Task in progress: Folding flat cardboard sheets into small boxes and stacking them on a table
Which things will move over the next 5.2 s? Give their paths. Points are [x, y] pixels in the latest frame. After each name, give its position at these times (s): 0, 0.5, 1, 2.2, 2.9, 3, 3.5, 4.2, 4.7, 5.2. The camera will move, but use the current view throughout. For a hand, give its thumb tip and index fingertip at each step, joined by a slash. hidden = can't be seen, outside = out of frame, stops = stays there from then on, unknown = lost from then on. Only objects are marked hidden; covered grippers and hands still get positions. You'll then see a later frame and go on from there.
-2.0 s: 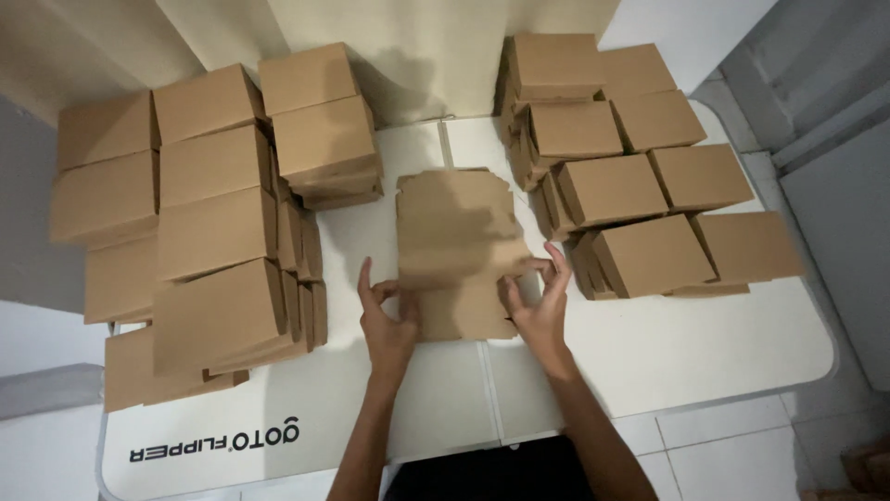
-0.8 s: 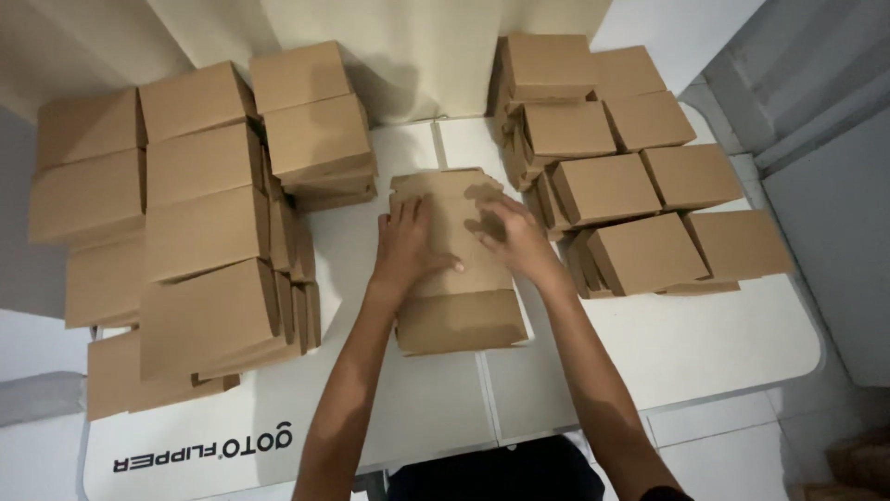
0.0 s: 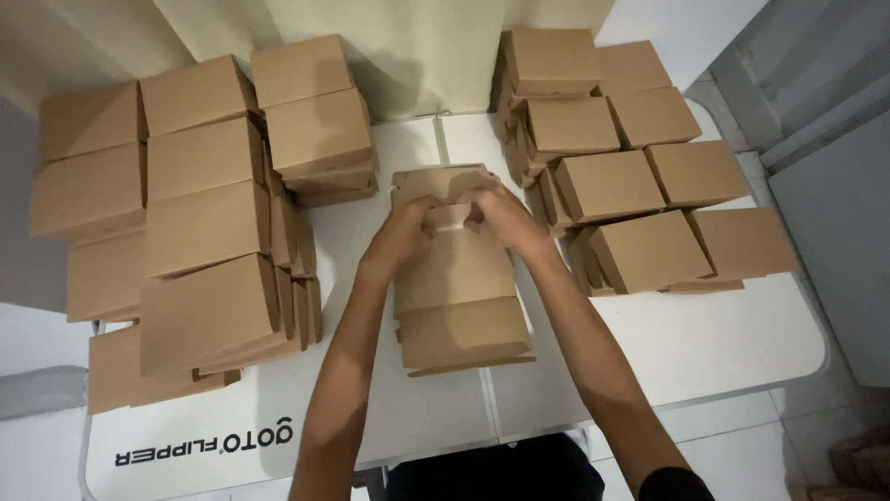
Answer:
left hand: [435, 230]/[447, 206] [431, 230]/[437, 225] [445, 254]/[443, 238] [456, 258]/[443, 238] [444, 256]/[412, 236] [441, 261]/[408, 234] [453, 263]/[445, 235] [451, 264]/[447, 234] [451, 267]/[413, 233] [438, 270]/[381, 213]
right hand: [466, 226]/[459, 203] [468, 229]/[465, 223] [463, 251]/[462, 241] [457, 268]/[455, 232] [474, 246]/[477, 225] [477, 252]/[480, 224] [452, 258]/[445, 234] [453, 260]/[448, 234] [472, 259]/[482, 225] [486, 221]/[479, 217]

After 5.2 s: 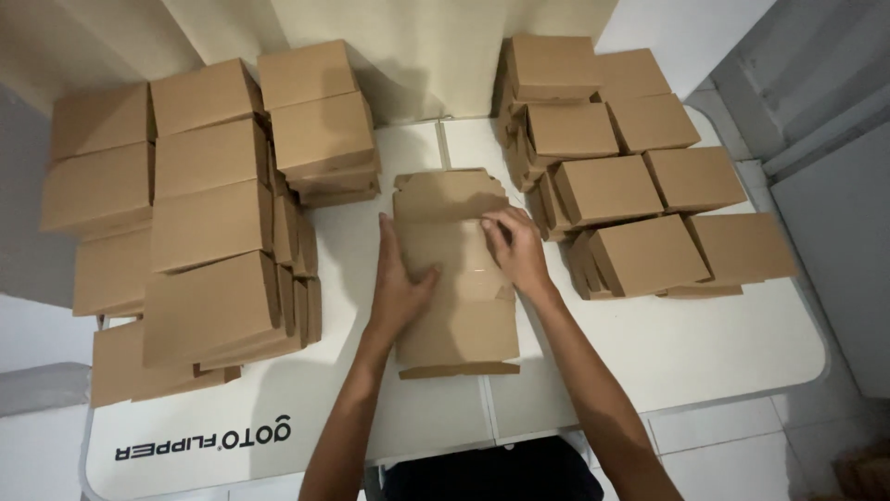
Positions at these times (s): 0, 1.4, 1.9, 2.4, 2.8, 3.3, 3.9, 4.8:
left hand: [437, 270]/[383, 214] [425, 268]/[417, 240] [418, 279]/[426, 260] [392, 301]/[424, 272] [387, 297]/[424, 270] [446, 297]/[446, 271] [449, 293]/[449, 260] [453, 293]/[454, 263]
right hand: [486, 223]/[479, 219] [477, 262]/[502, 187] [488, 277]/[483, 244] [516, 278]/[474, 261] [509, 273]/[465, 266] [463, 289]/[461, 267] [459, 292]/[452, 257] [461, 296]/[452, 260]

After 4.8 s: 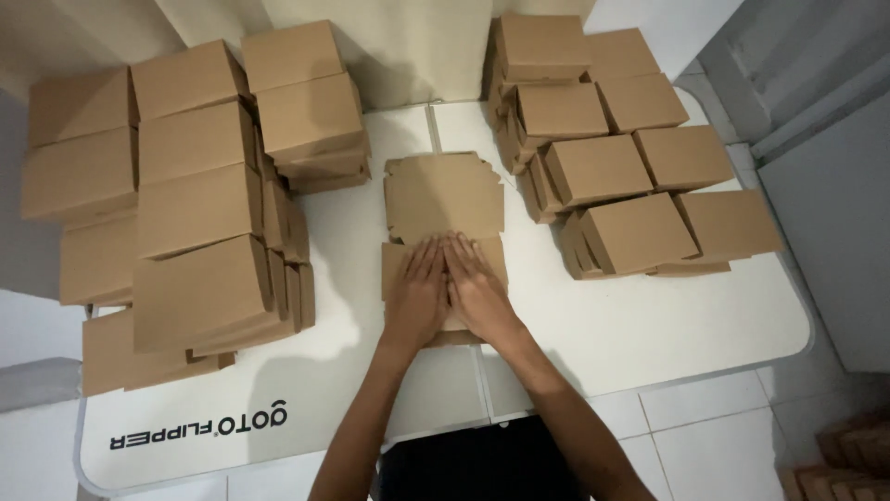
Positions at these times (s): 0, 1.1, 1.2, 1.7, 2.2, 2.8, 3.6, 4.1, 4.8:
left hand: [444, 276]/[445, 246] [437, 269]/[435, 245] [435, 270]/[431, 246] [426, 274]/[401, 245] [440, 270]/[435, 243] [435, 284]/[416, 247] [435, 282]/[402, 248] [440, 279]/[436, 246] [425, 281]/[390, 249]
right hand: [452, 278]/[443, 242] [443, 280]/[438, 241] [442, 281]/[441, 243] [450, 274]/[472, 242] [437, 270]/[438, 240] [449, 280]/[451, 237] [461, 272]/[465, 239] [440, 273]/[434, 247] [471, 272]/[472, 238]

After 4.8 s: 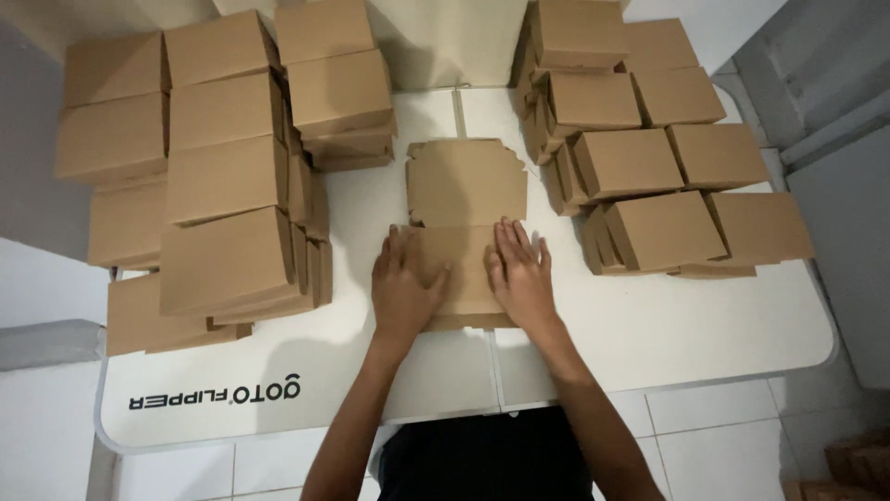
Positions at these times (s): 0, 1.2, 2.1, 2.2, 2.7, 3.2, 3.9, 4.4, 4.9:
flat brown cardboard box blank: [463, 273] [461, 256] [465, 241] [466, 239] [468, 243] [465, 234] [472, 250] [468, 234] [459, 246]
left hand: [448, 264]/[415, 230] [406, 278]/[414, 243] [435, 245]/[413, 217] [436, 243]/[421, 224] [440, 254]/[418, 233] [431, 250]/[438, 236] [401, 228]/[423, 238] [415, 245]/[431, 213] [406, 236]/[440, 219]
right hand: [495, 259]/[497, 224] [494, 307]/[498, 237] [523, 179]/[522, 168] [530, 176]/[532, 161] [525, 188]/[547, 159] [495, 290]/[483, 245] [503, 256]/[501, 249] [512, 243]/[527, 203] [530, 213]/[533, 203]

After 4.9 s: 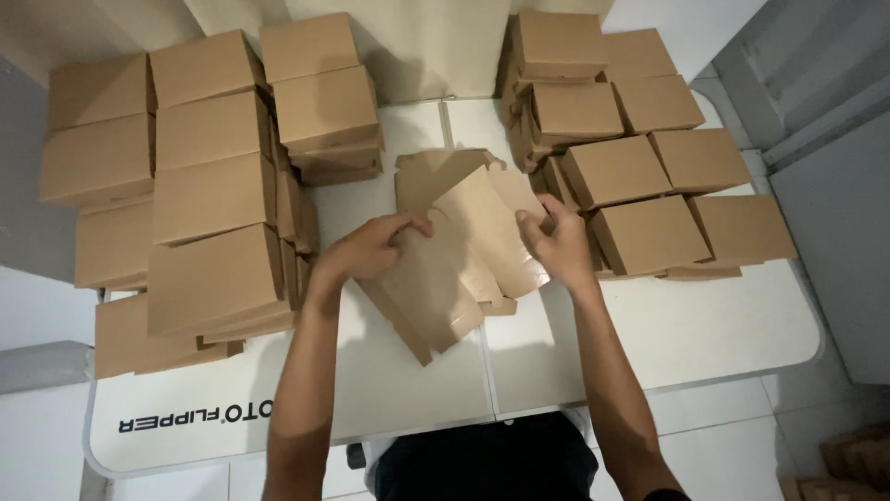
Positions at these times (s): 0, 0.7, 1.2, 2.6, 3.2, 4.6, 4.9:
flat brown cardboard box blank: [448, 259] [446, 247] [440, 253] [433, 265] stops
left hand: [395, 251]/[427, 232] [438, 230]/[442, 211] [479, 274]/[469, 233] [492, 237]/[487, 236] [491, 255]/[485, 223] [458, 232]/[439, 200] [456, 234]/[441, 199]
right hand: [516, 224]/[519, 214] [503, 238]/[507, 222] [512, 218]/[514, 200] [498, 239]/[493, 230] [497, 260]/[491, 223] [478, 224]/[484, 207] [472, 226]/[466, 194]

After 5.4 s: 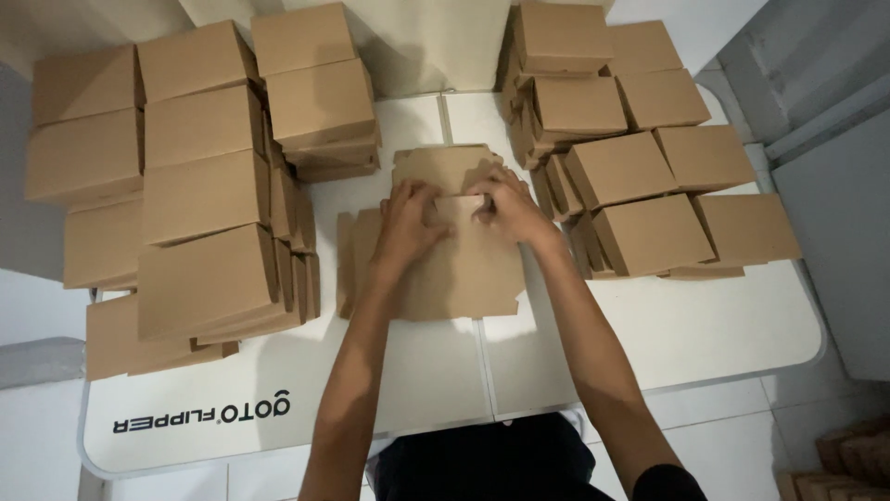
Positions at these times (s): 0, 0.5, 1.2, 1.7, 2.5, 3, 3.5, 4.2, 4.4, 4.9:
left hand: [448, 232]/[442, 196] [440, 223]/[464, 193] [452, 231]/[458, 227] [466, 250]/[462, 222] [466, 251]/[459, 225] [469, 252]/[442, 222] [468, 254]/[469, 223] [468, 254]/[467, 221] [471, 250]/[456, 222] [471, 256]/[454, 220]
right hand: [479, 221]/[471, 196] [482, 224]/[474, 203] [471, 238]/[470, 231] [471, 246]/[464, 215] [473, 247]/[471, 218] [482, 248]/[495, 215] [474, 245]/[472, 223] [471, 245]/[467, 222] [476, 243]/[480, 215] [480, 248]/[482, 215]

